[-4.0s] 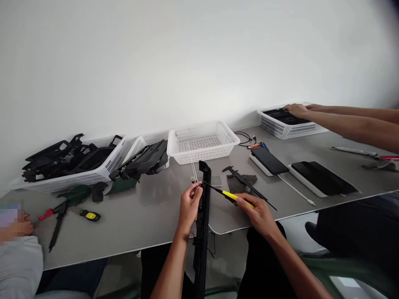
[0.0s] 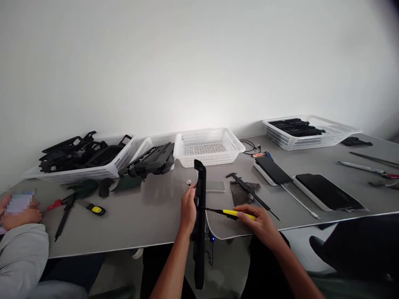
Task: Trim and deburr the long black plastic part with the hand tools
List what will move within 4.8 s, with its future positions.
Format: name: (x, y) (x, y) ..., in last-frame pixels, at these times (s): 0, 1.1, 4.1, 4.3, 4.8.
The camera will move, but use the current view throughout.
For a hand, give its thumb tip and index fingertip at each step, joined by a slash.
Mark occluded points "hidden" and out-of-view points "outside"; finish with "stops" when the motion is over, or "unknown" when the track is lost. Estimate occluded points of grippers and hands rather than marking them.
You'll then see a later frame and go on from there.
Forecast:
long black plastic part: (200, 221) (217, 206) (207, 201) stops
yellow-handled hand file: (232, 213) (238, 202) (233, 212) (232, 217) (235, 211)
left hand: (193, 187)/(199, 183) (208, 188)/(216, 190) (197, 192)/(202, 192) stops
right hand: (236, 212)/(232, 213) (247, 206)/(242, 211) (235, 214)/(230, 211) (236, 218)/(231, 216) (237, 212)/(232, 211)

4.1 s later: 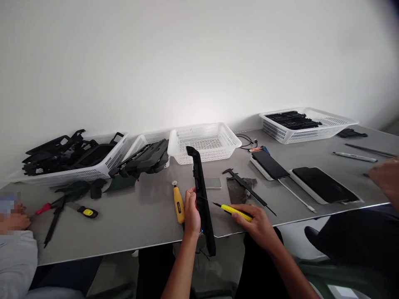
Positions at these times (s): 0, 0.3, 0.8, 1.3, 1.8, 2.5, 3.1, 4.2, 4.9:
long black plastic part: (203, 199) (202, 198) (204, 200) (208, 187) (208, 182) (206, 181) (205, 180) (202, 177) (199, 177)
yellow-handled hand file: (229, 209) (229, 214) (232, 209) (235, 198) (233, 204) (233, 206) (232, 207) (234, 203) (231, 206)
left hand: (193, 190)/(198, 190) (193, 190)/(198, 190) (191, 189)/(200, 191) (199, 193)/(204, 187) (197, 190)/(203, 186) (194, 190)/(201, 186) (196, 189)/(199, 184) (209, 195)/(201, 183) (210, 195)/(198, 183)
right hand: (232, 211)/(227, 208) (232, 215)/(227, 213) (234, 210)/(228, 208) (236, 201)/(231, 197) (236, 207)/(230, 204) (236, 208)/(229, 206) (235, 209)/(229, 208) (236, 206)/(230, 204) (234, 210)/(228, 206)

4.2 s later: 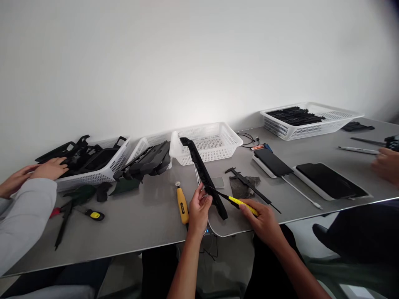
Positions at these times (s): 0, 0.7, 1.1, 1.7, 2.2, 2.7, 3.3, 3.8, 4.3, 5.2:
long black plastic part: (204, 177) (202, 177) (201, 177) (201, 177) (203, 177) (204, 178) (209, 179) (205, 177) (206, 175) (200, 170)
left hand: (212, 194)/(203, 183) (213, 194)/(201, 183) (213, 194)/(201, 183) (212, 194)/(200, 184) (213, 195)/(203, 184) (212, 195)/(204, 184) (214, 195)/(209, 186) (209, 192)/(205, 185) (216, 198)/(206, 182) (202, 191)/(199, 184)

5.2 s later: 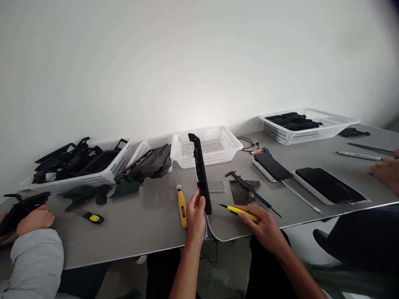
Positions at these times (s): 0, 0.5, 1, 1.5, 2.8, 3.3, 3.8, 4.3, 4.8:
long black plastic part: (201, 173) (202, 172) (201, 171) (206, 176) (206, 173) (210, 177) (211, 177) (212, 180) (212, 181)
yellow-handled hand file: (235, 210) (236, 212) (236, 211) (238, 206) (236, 213) (240, 202) stops
left hand: (204, 195)/(200, 187) (202, 195)/(200, 187) (203, 195)/(200, 187) (207, 200)/(205, 189) (203, 194)/(202, 187) (207, 199)/(206, 191) (209, 196)/(206, 190) (213, 197)/(210, 191) (212, 197)/(210, 193)
right hand: (238, 211)/(232, 207) (239, 213)/(234, 211) (240, 212)/(236, 212) (239, 209)/(236, 203) (241, 213)/(238, 210) (244, 206)/(243, 204) (243, 209)/(241, 202) stops

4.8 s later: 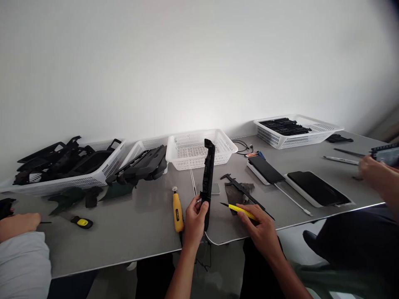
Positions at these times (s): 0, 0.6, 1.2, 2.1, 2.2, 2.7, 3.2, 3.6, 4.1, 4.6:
long black plastic part: (208, 184) (207, 185) (204, 182) (198, 185) (198, 184) (205, 185) (207, 194) (207, 197) (206, 200) (206, 208)

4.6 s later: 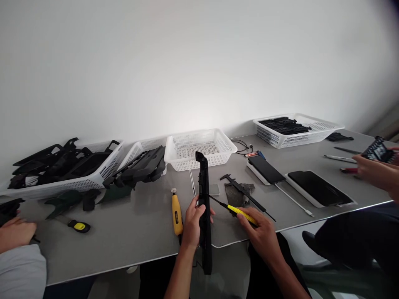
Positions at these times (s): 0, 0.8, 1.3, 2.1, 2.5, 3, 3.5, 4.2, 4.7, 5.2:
long black plastic part: (205, 210) (206, 210) (212, 210) (213, 207) (211, 208) (211, 221) (211, 224) (210, 226) stops
left hand: (205, 203)/(205, 197) (204, 209)/(204, 197) (213, 210)/(209, 194) (214, 208)/(208, 200) (213, 216)/(206, 191) (208, 202)/(204, 194) (212, 204)/(207, 194) (214, 206)/(208, 193) (217, 210)/(210, 193) (218, 210)/(212, 193)
right hand: (237, 214)/(234, 212) (237, 217)/(235, 211) (241, 219)/(233, 208) (241, 216)/(234, 203) (239, 218)/(230, 204) (235, 218)/(231, 211) (236, 216)/(232, 208) (237, 219)/(232, 212) (238, 216)/(234, 208) (239, 216)/(235, 208)

